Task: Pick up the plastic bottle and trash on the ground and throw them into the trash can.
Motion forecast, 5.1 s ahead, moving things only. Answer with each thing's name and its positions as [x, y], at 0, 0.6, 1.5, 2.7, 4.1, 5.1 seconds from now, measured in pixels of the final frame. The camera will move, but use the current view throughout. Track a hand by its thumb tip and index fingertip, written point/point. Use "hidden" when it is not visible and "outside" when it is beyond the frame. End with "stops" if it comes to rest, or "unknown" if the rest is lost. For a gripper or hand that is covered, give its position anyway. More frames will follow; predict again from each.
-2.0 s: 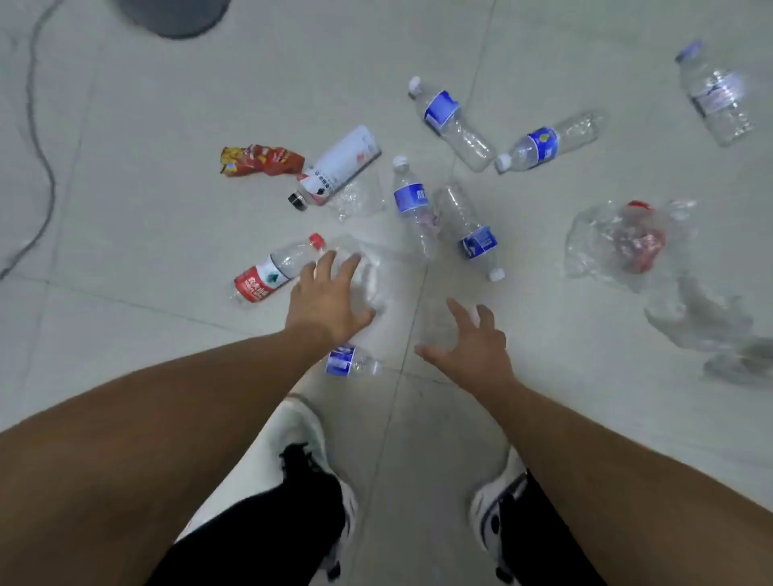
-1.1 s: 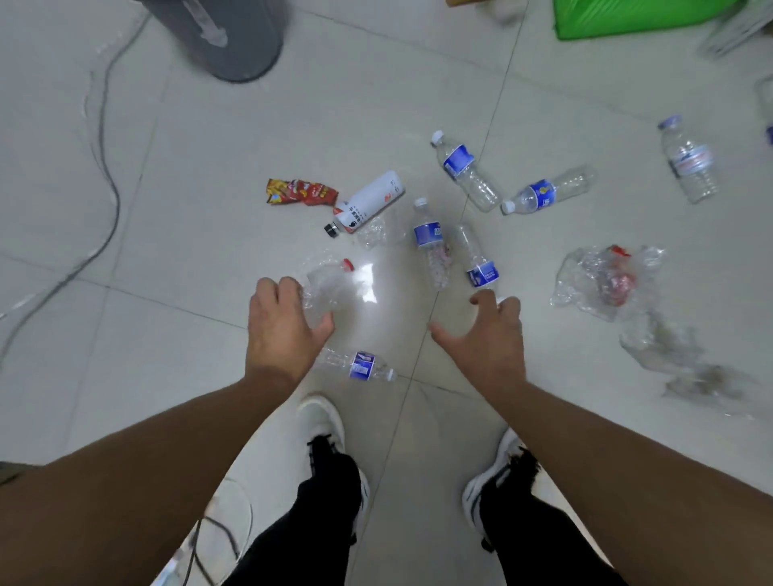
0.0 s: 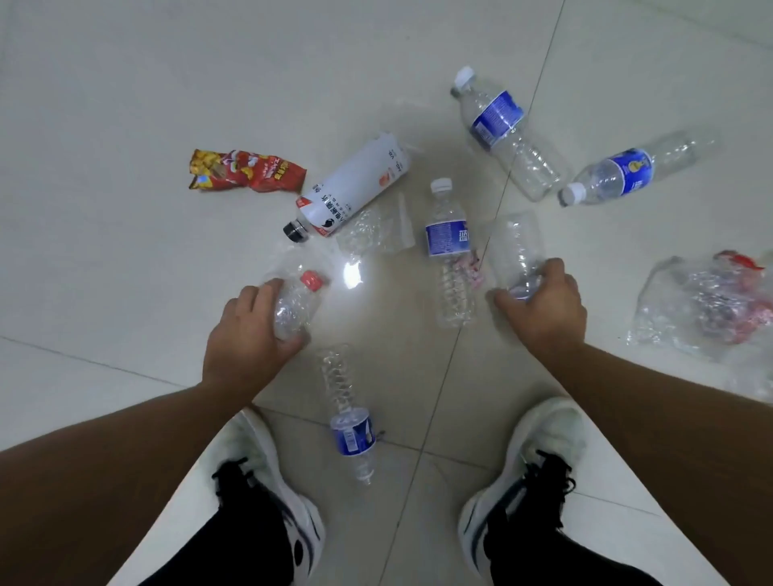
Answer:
clear bottle with red label and red cap: [290, 311] outside hidden hidden outside outside
clear bottle with blue label and white cap: [521, 268] [376, 100] hidden hidden hidden hidden
red and yellow snack wrapper: [246, 172] [246, 172] [246, 172] [246, 172] [153, 70] [290, 185]
left hand: [308, 337]/[280, 287] outside unknown

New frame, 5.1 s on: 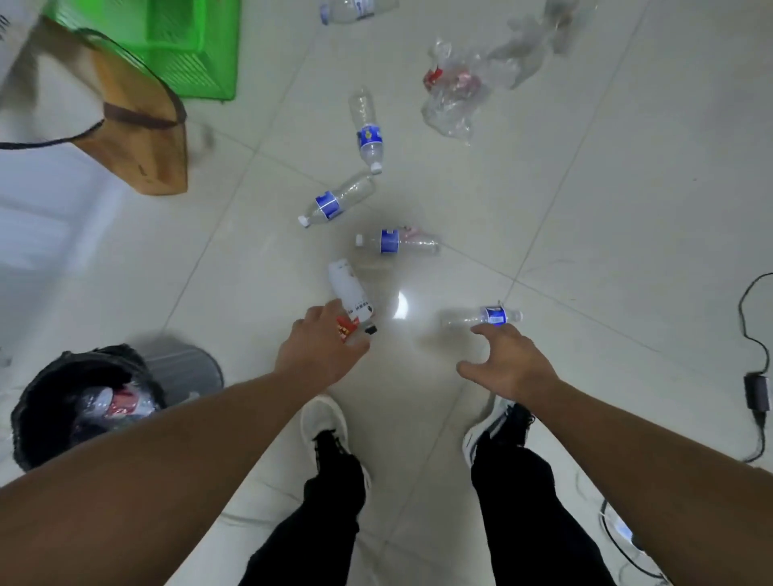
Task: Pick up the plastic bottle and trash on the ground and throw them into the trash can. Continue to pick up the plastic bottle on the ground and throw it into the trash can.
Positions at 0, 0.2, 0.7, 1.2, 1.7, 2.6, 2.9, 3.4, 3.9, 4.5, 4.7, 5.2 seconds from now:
red and yellow snack wrapper: [345, 327] [332, 366] [328, 370] [334, 339] [332, 333] [314, 353] [246, 400] [43, 540] [54, 469] [62, 489] hidden hidden
white bottle with black cap: [351, 294] [351, 294] [348, 284] [296, 349] [309, 366] [293, 370] [214, 431] outside [47, 514] [103, 438] stops
clear bottle with blue label and white cap: [483, 317] [483, 317] [465, 314] [443, 303] [394, 290] [370, 286] [308, 293] [76, 452] [88, 431] [87, 422] [87, 422] hidden
small clear plastic wrapper: [377, 287] [377, 287] [377, 287] [377, 287] [377, 287] [348, 287] [281, 303] [17, 453] hidden hidden hidden hidden
left hand: [368, 337]/[341, 306] [381, 305]/[340, 283] [369, 282]/[338, 271] [321, 339]/[285, 336] [331, 365]/[298, 364] [312, 362]/[279, 373] [232, 427]/[179, 447] outside [23, 499]/outside [18, 479]/[4, 481] outside [63, 395]/[30, 359]
right hand: [457, 364]/[470, 327] [463, 349]/[468, 306] [465, 332]/[471, 306] [441, 330]/[443, 290] [395, 316]/[399, 282] [379, 302]/[375, 275] [320, 316]/[316, 283] [33, 499]/[75, 417] [42, 454]/[81, 399] [35, 447]/[72, 400] [8, 442]/[71, 373] [212, 323]/[272, 259]

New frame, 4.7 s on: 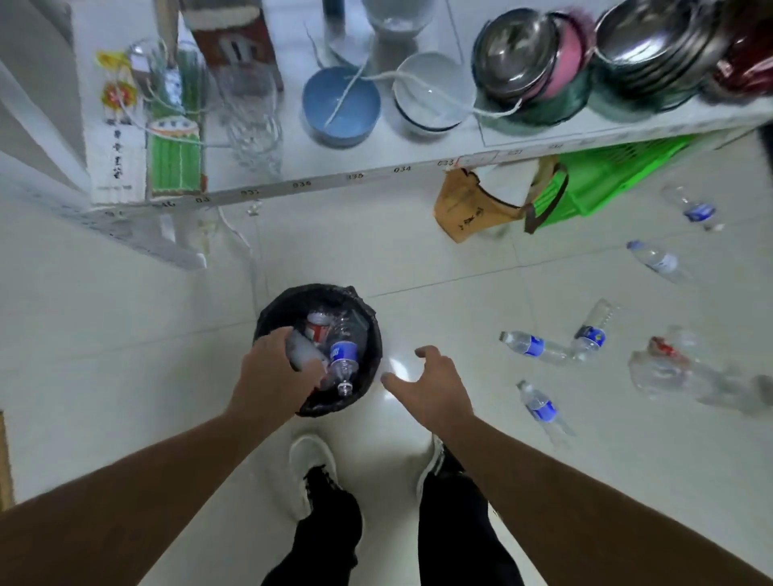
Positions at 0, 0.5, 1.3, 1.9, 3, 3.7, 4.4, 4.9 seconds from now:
clear bottle with blue label and white cap: [545, 412] [545, 412] [545, 412] [545, 412] [762, 489] outside [726, 405] outside
clear bottle with blue label and white cap: [536, 347] [536, 347] [536, 347] [536, 347] [701, 401] outside [679, 370] outside
crumpled clear plastic bag with red print: [663, 365] [663, 365] [663, 365] [663, 365] [663, 365] [663, 365] [664, 374] outside
crumpled translucent plastic bag: [727, 390] [727, 390] [727, 390] [727, 390] [727, 390] [727, 390] [727, 409] outside
left hand: [318, 364]/[292, 335] [476, 405]/[448, 347] [711, 479]/[686, 413] [583, 388]/[587, 354] [694, 425]/[693, 393] outside [667, 382]/[675, 361] outside
right hand: [382, 371]/[415, 350] [587, 458]/[611, 435] outside [588, 448]/[615, 426] [762, 514]/outside outside [723, 421]/[732, 413] outside

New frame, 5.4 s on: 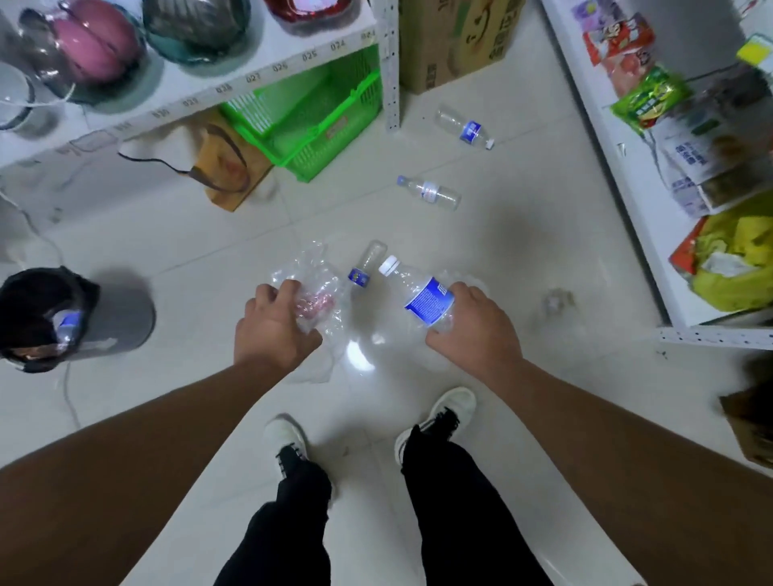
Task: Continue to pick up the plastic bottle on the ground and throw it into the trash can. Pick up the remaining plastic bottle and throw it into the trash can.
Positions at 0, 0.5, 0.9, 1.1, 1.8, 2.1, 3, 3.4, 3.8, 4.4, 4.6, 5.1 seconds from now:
clear bottle with blue label and white cap: [430, 302] [184, 383] outside outside outside outside outside hidden hidden hidden hidden hidden
clear bottle with blue label and white cap: [307, 311] [83, 419] outside outside outside outside outside outside hidden hidden hidden hidden
crumpled clear plastic bag with red print: [312, 308] [108, 405] outside outside outside [1, 337] outside outside outside hidden hidden hidden
crumpled translucent plastic bag: [453, 302] hidden hidden hidden outside [33, 327] hidden hidden hidden hidden hidden hidden
left hand: [317, 337]/[298, 295] [110, 438]/[70, 404] outside outside outside outside outside outside [22, 293]/[33, 250] [309, 293]/[311, 246] [341, 283]/[341, 242] [382, 274]/[365, 243]
right hand: [431, 335]/[449, 305] [208, 410]/[213, 381] [11, 433]/[22, 396] outside/[9, 363] outside outside/[30, 294] outside outside/[9, 251] [82, 303]/[142, 267] [341, 343]/[393, 315] [368, 341]/[415, 319] [417, 299]/[445, 288]

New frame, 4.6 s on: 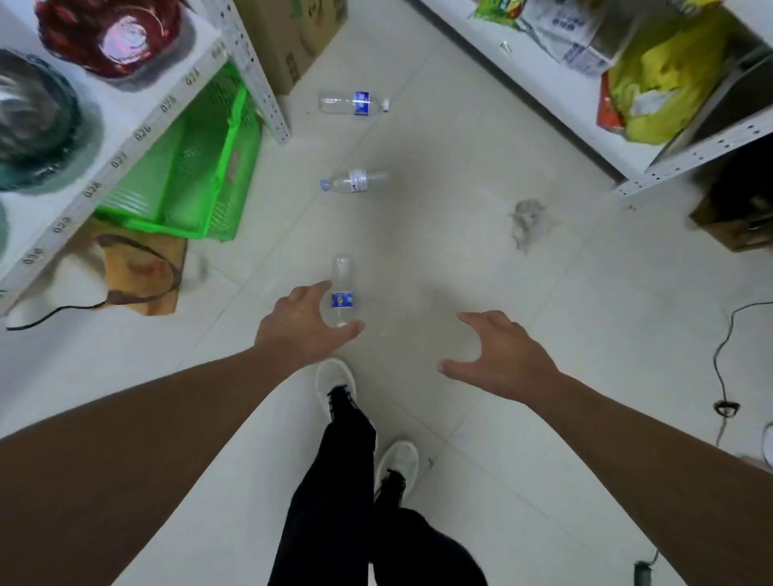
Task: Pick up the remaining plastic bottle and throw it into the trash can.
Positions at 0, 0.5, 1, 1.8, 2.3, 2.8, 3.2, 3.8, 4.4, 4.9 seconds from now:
clear bottle with blue and yellow label: [342, 291] [342, 291] [363, 275] [446, 187] [389, 233] [390, 177] [372, 150] [326, 181] [342, 181] [344, 151]
clear plastic bag with brownish scraps: [527, 222] [527, 222] [527, 222] [527, 222] [515, 223] [492, 150] [447, 92] [356, 97] [384, 92] [388, 9]
clear bottle with blue label and white cap: [354, 104] [354, 104] [354, 104] [354, 104] [354, 104] [354, 104] [354, 104] [344, 102] [375, 96] [365, 31]
left hand: [366, 323]/[333, 281] [372, 286]/[335, 265] [378, 288]/[355, 277] [453, 206]/[438, 183] [400, 246]/[382, 228] [411, 185]/[379, 178] [390, 156]/[360, 156] [340, 172]/[319, 189] [355, 169]/[338, 191] [370, 133]/[337, 171]
right hand: [436, 363]/[457, 311] [425, 289]/[439, 263] [451, 275]/[463, 253] [530, 212]/[551, 185] [520, 229]/[523, 215] [493, 160]/[486, 129] [450, 104]/[444, 80] [357, 113]/[344, 82] [392, 106]/[381, 81] [405, 29]/outside

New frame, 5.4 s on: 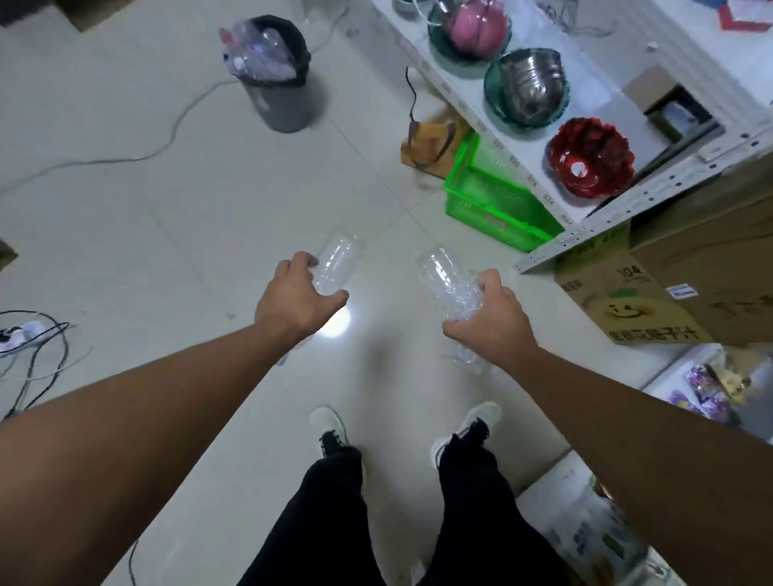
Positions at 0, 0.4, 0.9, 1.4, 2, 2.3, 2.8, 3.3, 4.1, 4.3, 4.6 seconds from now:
clear bottle with blue and yellow label: [332, 268] [151, 218] [75, 52] outside outside outside [259, 47] [256, 28] outside outside hidden
clear plastic bag with brownish scraps: [466, 302] [337, 227] [281, 76] outside outside outside [297, 68] [293, 49] [298, 58] stops
clear bottle with blue label and white cap: [452, 288] [309, 208] [251, 43] outside outside outside [286, 49] [276, 29] hidden hidden hidden
left hand: [346, 293]/[318, 264] [163, 242]/[133, 212] [92, 52]/[77, 59] outside outside outside [261, 46]/[245, 39] [250, 24]/[244, 23] outside outside outside
right hand: [450, 327]/[473, 295] [302, 254]/[329, 211] [241, 75]/[273, 39] outside outside outside [278, 49]/[298, 51] [258, 11]/[286, 32] outside outside outside/[322, 16]

